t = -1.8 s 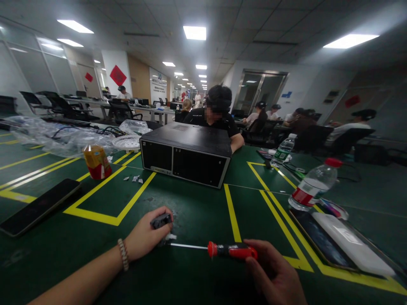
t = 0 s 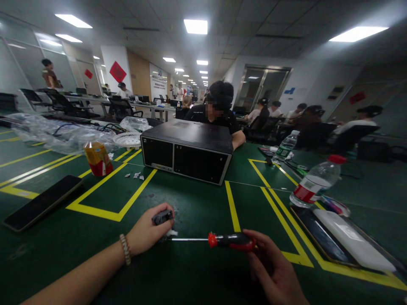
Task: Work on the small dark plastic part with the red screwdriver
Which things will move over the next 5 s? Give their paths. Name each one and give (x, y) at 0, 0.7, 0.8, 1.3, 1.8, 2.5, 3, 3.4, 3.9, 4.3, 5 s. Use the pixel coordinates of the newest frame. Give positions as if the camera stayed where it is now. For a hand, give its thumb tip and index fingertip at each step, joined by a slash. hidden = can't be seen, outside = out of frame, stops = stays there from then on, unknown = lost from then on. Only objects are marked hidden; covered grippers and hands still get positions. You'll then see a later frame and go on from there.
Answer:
red and black screwdriver: (221, 241) (222, 242) (222, 242) (222, 243) (222, 246) (221, 248) (222, 249) (222, 249) (221, 245) (222, 249) (222, 245)
right hand: (249, 248)/(243, 233) (248, 249)/(245, 228) (249, 249)/(245, 232) (249, 248)/(246, 230) (246, 247)/(243, 248) (246, 251)/(242, 250) (250, 257)/(242, 243) (248, 251)/(244, 238) (245, 259)/(239, 237) (245, 252)/(242, 252) (246, 257)/(244, 241)

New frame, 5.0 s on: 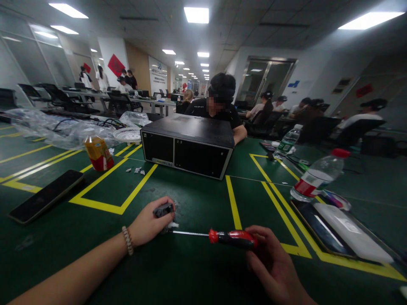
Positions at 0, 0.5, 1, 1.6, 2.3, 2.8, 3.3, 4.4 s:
right hand: (246, 249)/(244, 233) (246, 240)/(242, 231) (245, 240)/(242, 235) (245, 248)/(244, 233) (248, 243)/(243, 235) (247, 241)/(240, 236) (247, 242)/(245, 231) (248, 238)/(245, 237)

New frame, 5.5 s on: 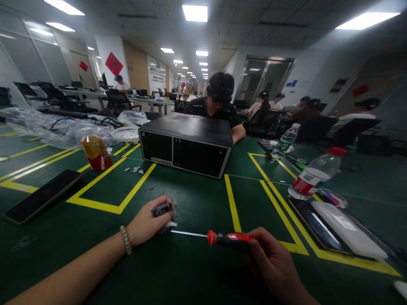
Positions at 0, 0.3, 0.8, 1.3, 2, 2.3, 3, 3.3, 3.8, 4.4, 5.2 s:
right hand: (247, 237)/(244, 245) (244, 240)/(241, 231) (243, 249)/(240, 230) (245, 239)/(239, 227) (244, 244)/(240, 235) (244, 246)/(243, 228) (243, 241)/(243, 237) (242, 245)/(242, 230) (245, 240)/(242, 244) (242, 242)/(242, 225) (246, 239)/(242, 227)

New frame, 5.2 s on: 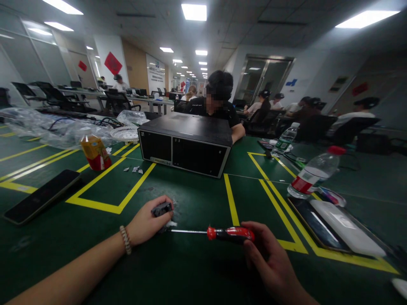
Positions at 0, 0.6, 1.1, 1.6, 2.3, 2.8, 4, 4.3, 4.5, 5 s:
right hand: (246, 238)/(241, 227) (246, 238)/(242, 240) (243, 239)/(241, 224) (245, 241)/(246, 253) (247, 240)/(242, 224) (248, 237)/(242, 230) (246, 238)/(241, 232) (245, 236)/(241, 231) (244, 238)/(240, 225) (244, 239)/(241, 241)

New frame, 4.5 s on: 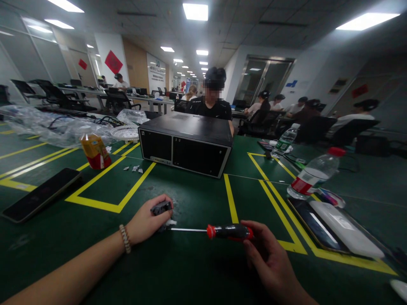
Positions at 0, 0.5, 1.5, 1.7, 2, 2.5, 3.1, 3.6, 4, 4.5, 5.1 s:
right hand: (244, 238)/(240, 225) (244, 239)/(240, 241) (245, 237)/(237, 233) (243, 239)/(238, 225) (244, 240)/(243, 227) (243, 237)/(240, 231) (242, 238)/(239, 226) (243, 236)/(240, 231) (245, 234)/(240, 222) (245, 236)/(241, 221) (245, 235)/(240, 225)

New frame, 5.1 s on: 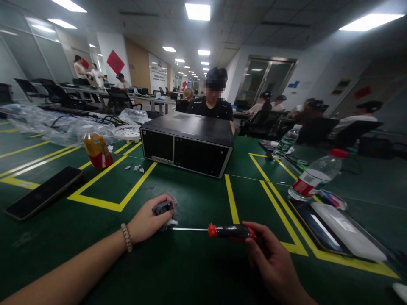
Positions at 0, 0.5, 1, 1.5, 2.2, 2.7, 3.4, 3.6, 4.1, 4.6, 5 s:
right hand: (246, 236)/(241, 226) (248, 238)/(241, 233) (246, 238)/(242, 229) (244, 238)/(244, 225) (245, 237)/(240, 229) (245, 237)/(243, 225) (245, 238)/(242, 237) (246, 238)/(242, 239) (246, 239)/(242, 241) (246, 239)/(240, 219) (248, 240)/(240, 217)

